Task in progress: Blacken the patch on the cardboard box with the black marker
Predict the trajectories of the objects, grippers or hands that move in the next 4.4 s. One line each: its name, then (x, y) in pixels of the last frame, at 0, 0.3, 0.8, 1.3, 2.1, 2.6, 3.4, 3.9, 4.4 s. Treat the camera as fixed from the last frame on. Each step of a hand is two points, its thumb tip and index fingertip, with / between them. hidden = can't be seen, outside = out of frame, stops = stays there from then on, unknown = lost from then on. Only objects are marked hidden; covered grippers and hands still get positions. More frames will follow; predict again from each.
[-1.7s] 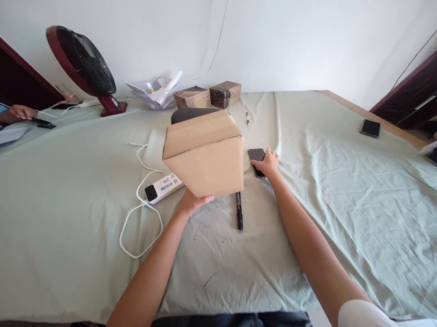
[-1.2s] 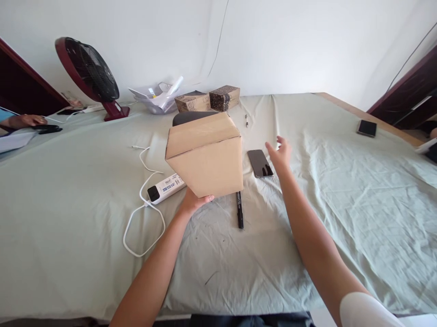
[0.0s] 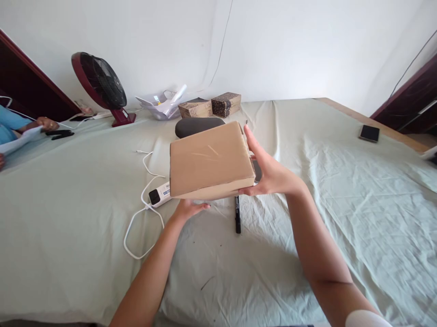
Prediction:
cardboard box with black patch: (211, 162) (220, 159) (223, 159) (226, 156) (215, 157) (228, 151) (223, 175) (222, 181) (228, 162)
right hand: (237, 197)/(243, 126) (242, 191)/(249, 124) (249, 184)/(254, 123) (268, 189)/(277, 99) (263, 151)/(253, 121) (272, 134)/(255, 121) (257, 188)/(239, 151) (260, 211)/(240, 171) (238, 179)/(267, 110)

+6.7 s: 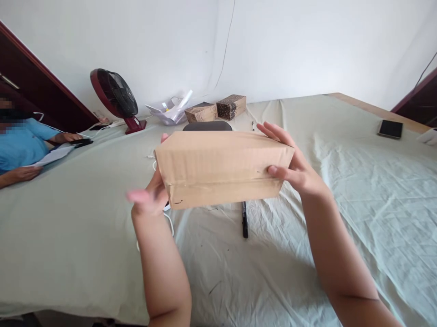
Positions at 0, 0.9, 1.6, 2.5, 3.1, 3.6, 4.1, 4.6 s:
cardboard box with black patch: (224, 168) (222, 154) (228, 169) (226, 163) (216, 168) (215, 173) stops
black marker: (244, 219) (244, 219) (244, 219) (244, 219) (244, 219) (244, 219) (237, 188) (232, 172)
left hand: (130, 191)/(178, 141) (186, 186)/(166, 137) (213, 195)/(207, 141) (211, 184)/(205, 148) (190, 171)/(195, 161) (196, 180)/(199, 165) (196, 177)/(198, 162) (195, 176)/(198, 161)
right hand: (264, 173)/(261, 124) (260, 171)/(255, 125) (243, 203)/(246, 134) (263, 159)/(248, 147) (223, 197)/(222, 174) (240, 196)/(244, 184) (247, 176)/(246, 165) (240, 171)/(243, 174)

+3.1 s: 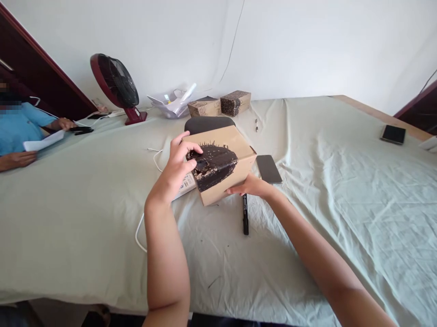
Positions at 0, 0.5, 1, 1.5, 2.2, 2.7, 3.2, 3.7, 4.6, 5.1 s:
cardboard box with black patch: (220, 163) (219, 169) (218, 168) (218, 168) (219, 168) (219, 169) (233, 172) (225, 191) stops
black marker: (245, 214) (245, 214) (248, 184) (243, 166) (252, 155) (271, 155) hidden hidden hidden (263, 195)
left hand: (194, 165)/(200, 155) (199, 175)/(203, 159) (199, 171)/(201, 156) (199, 171)/(202, 155) (200, 170)/(202, 156) (207, 171)/(204, 156) (223, 185)/(220, 153) (209, 163)/(209, 148) (208, 164)/(207, 150) (207, 164)/(206, 151)
right hand: (226, 193)/(224, 171) (242, 193)/(246, 182) (250, 173)/(249, 162) (243, 168)/(246, 171) (246, 161)/(248, 164) (257, 152)/(251, 150) (267, 158)/(269, 160) (249, 167)/(248, 169) (241, 174)/(241, 172) (237, 182)/(237, 181)

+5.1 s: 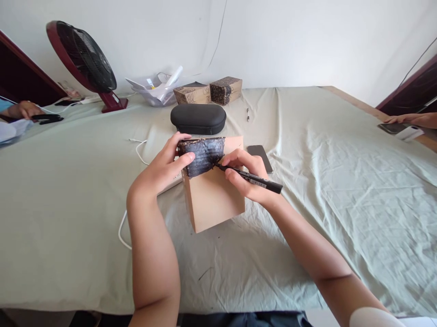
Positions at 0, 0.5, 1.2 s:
cardboard box with black patch: (214, 183) (211, 163) (201, 163)
black marker: (251, 178) (273, 167) (272, 153)
left hand: (193, 153)/(192, 139) (189, 159)/(191, 136) (189, 160)/(184, 147)
right hand: (227, 171)/(226, 170) (255, 150)/(246, 151) (251, 143)/(253, 132)

